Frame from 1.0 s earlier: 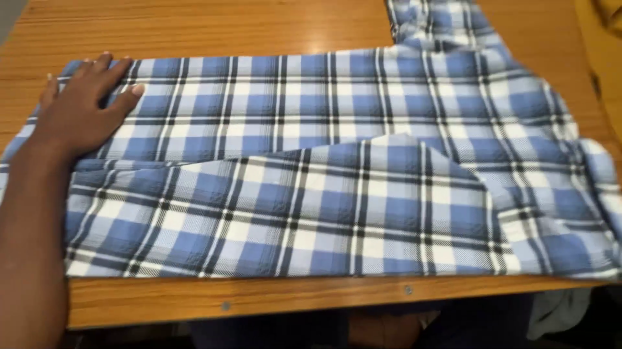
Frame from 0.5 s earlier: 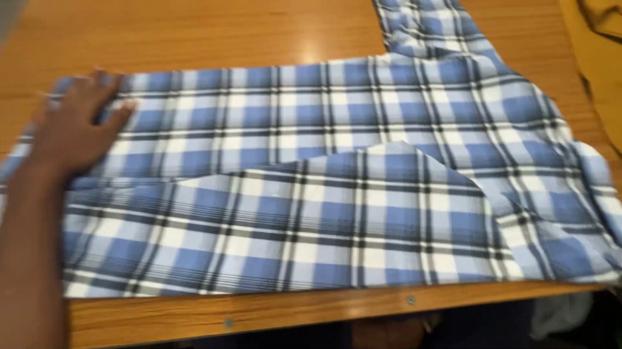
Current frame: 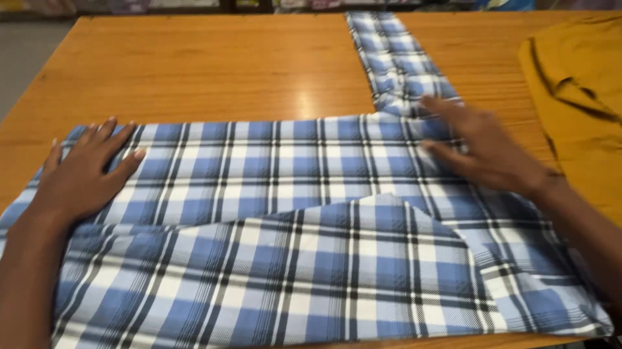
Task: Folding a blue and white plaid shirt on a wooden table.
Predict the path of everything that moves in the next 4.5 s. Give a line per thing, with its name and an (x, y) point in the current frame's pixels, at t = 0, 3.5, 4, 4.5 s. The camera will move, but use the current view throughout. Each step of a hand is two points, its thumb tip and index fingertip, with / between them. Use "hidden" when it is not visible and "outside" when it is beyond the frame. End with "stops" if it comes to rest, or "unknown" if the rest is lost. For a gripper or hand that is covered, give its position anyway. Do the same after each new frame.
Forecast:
blue and white plaid shirt: (316, 218) (304, 206) (304, 205) (310, 207)
right hand: (433, 140)/(433, 99) (416, 145)/(408, 108) stops

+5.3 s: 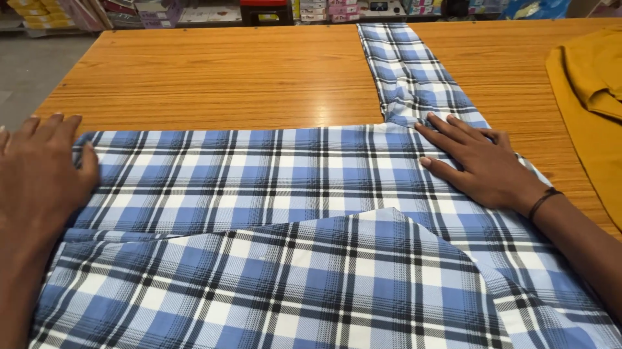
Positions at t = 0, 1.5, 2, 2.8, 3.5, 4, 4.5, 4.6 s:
left hand: (92, 154)/(76, 131) (84, 127)/(75, 104) (368, 191)/(374, 149) (132, 157)/(111, 129) (112, 160)/(89, 139) (112, 151)/(109, 132) (113, 167)/(103, 140) (91, 164)/(81, 141)
right hand: (429, 166)/(421, 128) (423, 175)/(414, 132) (426, 174)/(416, 133) (426, 173)/(417, 131) (433, 163)/(433, 123) stops

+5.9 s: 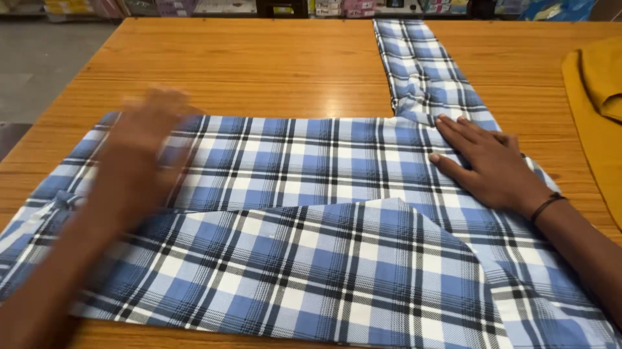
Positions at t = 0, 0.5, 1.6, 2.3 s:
left hand: (188, 144)/(181, 116) (388, 307)/(370, 232) (109, 211)/(90, 187) (289, 167)/(301, 133)
right hand: (440, 160)/(442, 120) (394, 238)/(371, 180) (397, 259)/(368, 201) (423, 185)/(416, 145)

